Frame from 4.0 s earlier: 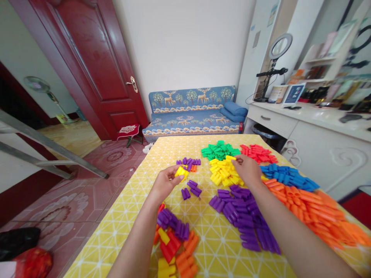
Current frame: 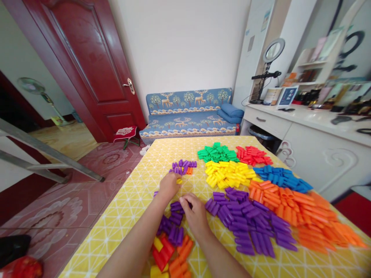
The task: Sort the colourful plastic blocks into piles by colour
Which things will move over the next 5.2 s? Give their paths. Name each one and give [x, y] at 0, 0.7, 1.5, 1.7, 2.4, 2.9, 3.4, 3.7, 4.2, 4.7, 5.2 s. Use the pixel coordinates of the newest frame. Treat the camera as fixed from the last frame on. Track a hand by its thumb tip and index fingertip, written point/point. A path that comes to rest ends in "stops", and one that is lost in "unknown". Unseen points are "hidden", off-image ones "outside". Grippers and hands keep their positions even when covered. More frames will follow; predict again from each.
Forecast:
yellow plastic block: [179, 181] [217, 169] hidden hidden hidden hidden hidden hidden hidden hidden hidden
small yellow block: hidden hidden hidden hidden [159, 182] [170, 184] [182, 195] [183, 196] [236, 164] [232, 165] hidden
bunch of purple blocks: [179, 167] [179, 167] [176, 178] [176, 182] [165, 201] [165, 201] hidden hidden hidden hidden hidden
purple plastic block: [193, 164] [193, 164] [193, 164] [193, 164] [193, 164] [193, 164] [193, 164] [193, 164] [193, 164] [193, 164] [185, 176]
left hand: [179, 185]/[182, 179] [220, 174]/[220, 165] [190, 174]/[190, 165] [186, 179]/[188, 169] [161, 184]/[166, 177] [173, 188]/[175, 182] [179, 199]/[182, 196] [180, 198]/[183, 195] [184, 204]/[187, 195] stops
right hand: [182, 198]/[179, 205] [183, 201]/[177, 197] [180, 202]/[178, 207] [180, 201]/[178, 208] [181, 201]/[178, 207] [183, 198]/[182, 196] [183, 198]/[182, 195] [185, 197]/[182, 192] [234, 166]/[233, 162] [229, 165]/[227, 163] [181, 172]/[184, 166]

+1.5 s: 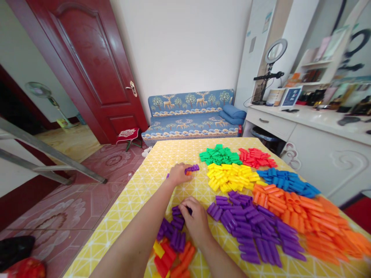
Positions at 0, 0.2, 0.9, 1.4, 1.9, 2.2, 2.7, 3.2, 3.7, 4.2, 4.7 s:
small yellow block: hidden hidden [161, 184] [172, 186] [184, 199] [185, 199] [239, 167] [235, 167] hidden hidden hidden
wide red block: [165, 259] [165, 259] [165, 259] [165, 259] [165, 259] [165, 259] [165, 259] [165, 259] [165, 259] [165, 259] [159, 269]
single yellow peg block: [158, 249] [158, 249] [158, 249] [158, 249] [158, 249] [158, 249] [158, 249] [158, 249] [158, 249] [158, 249] [151, 257]
bunch of purple blocks: [178, 181] [177, 185] [167, 206] [167, 206] hidden hidden hidden hidden hidden hidden hidden
purple plastic block: [195, 168] [195, 168] [195, 168] [195, 168] [195, 168] [195, 168] [195, 168] [195, 168] [188, 179] [178, 192] hidden
left hand: [192, 176]/[192, 167] [188, 182]/[190, 171] [163, 186]/[168, 179] [175, 191]/[177, 185] [181, 202]/[184, 199] [182, 201]/[185, 198] [186, 208]/[189, 198] [185, 208]/[189, 199] [185, 209]/[189, 200] [172, 191]/[173, 183] [160, 190]/[163, 186]
right hand: [182, 205]/[180, 211] [182, 205]/[180, 211] [183, 205]/[180, 210] [185, 202]/[184, 199] [186, 201]/[184, 198] [187, 200]/[184, 195] [237, 168]/[236, 164] [232, 167]/[230, 166] [183, 174]/[186, 168] [180, 192]/[175, 190] outside/[146, 274]

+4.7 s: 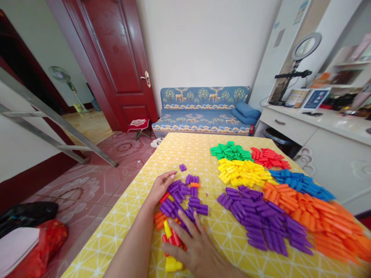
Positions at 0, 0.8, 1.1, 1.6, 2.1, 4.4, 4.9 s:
wide red block: [173, 240] [182, 207] [196, 194] [199, 192] [204, 180] [290, 165] hidden
single yellow peg block: [168, 229] [176, 201] [188, 190] [185, 185] [190, 209] stops
left hand: [176, 175]/[177, 173] [176, 174]/[181, 178] [188, 187]/[188, 187] [187, 183]/[187, 186] [176, 174]/[182, 178] stops
right hand: outside/[166, 241] [184, 209]/[178, 200] [195, 195]/[194, 188] [199, 192]/[199, 186] [211, 182]/[210, 177] [294, 165]/[296, 163] unknown

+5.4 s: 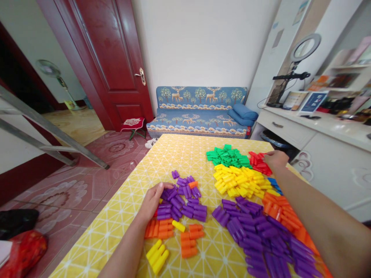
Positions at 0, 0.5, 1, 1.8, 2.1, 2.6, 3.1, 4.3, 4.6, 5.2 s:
single yellow peg block: [179, 226] [179, 226] [179, 226] [179, 226] [179, 226] [179, 226] [179, 226] [192, 209] [235, 177] hidden
orange plastic block: [166, 229] [166, 229] [162, 228] [199, 208] [292, 200] [314, 215] hidden hidden hidden hidden
right hand: [266, 156]/[266, 156] [247, 152]/[247, 148] [167, 238]/[157, 232] [207, 212]/[205, 199] [299, 200]/[298, 194] [311, 207]/[307, 204] [194, 255]/[188, 225] [195, 224]/[188, 211] [231, 179]/[233, 173] [191, 223]/[186, 216]

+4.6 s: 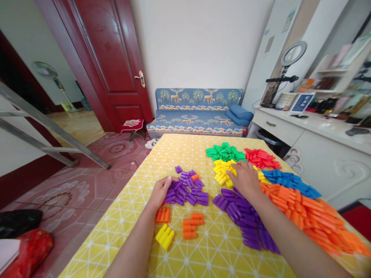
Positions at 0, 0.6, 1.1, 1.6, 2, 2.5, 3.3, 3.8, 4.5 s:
three-peg yellow block: [165, 236] [165, 236] [160, 239] [159, 245] [230, 175] [241, 165] hidden hidden hidden
small orange block: [195, 177] [195, 177] [195, 177] [195, 177] [195, 177] [195, 177] [195, 177] [190, 180] [252, 178]
left hand: [172, 176]/[179, 181] [172, 176]/[179, 181] [172, 176]/[179, 180] [172, 176]/[179, 182] [172, 176]/[179, 181] [172, 176]/[178, 181] [167, 174]/[174, 176] stops
right hand: [229, 170]/[231, 166] [196, 206]/[191, 201] [166, 246]/[163, 240] [166, 246]/[161, 241] [222, 177]/[221, 172] [243, 163]/[242, 162] [185, 190]/[191, 178] [196, 186]/[189, 177] [256, 182]/[254, 175]

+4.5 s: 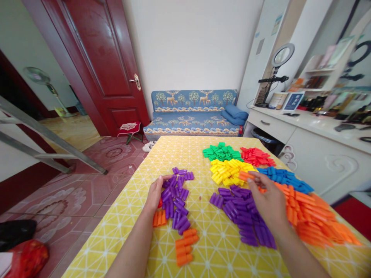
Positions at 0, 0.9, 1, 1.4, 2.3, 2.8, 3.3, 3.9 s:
small orange block: [246, 176] [270, 185] hidden hidden hidden hidden hidden hidden
orange plastic block: [160, 218] [160, 218] [160, 218] [160, 218] [156, 239] [191, 197] [189, 204] [189, 205]
small red block: [160, 203] [160, 203] [160, 203] [160, 203] [161, 218] [199, 188] [196, 194] [194, 194]
left hand: [162, 176]/[171, 178] [162, 176]/[172, 178] [162, 176]/[172, 178] [162, 176]/[172, 178] [146, 172]/[165, 172] [186, 192]/[186, 185] [191, 198]/[195, 195] [191, 197]/[195, 193]
right hand: [250, 180]/[248, 174] [272, 185]/[276, 183] [266, 185]/[267, 182] [173, 254]/[171, 214] [152, 248]/[155, 232] [189, 204]/[193, 189] [194, 197]/[193, 194] [196, 195]/[199, 185]

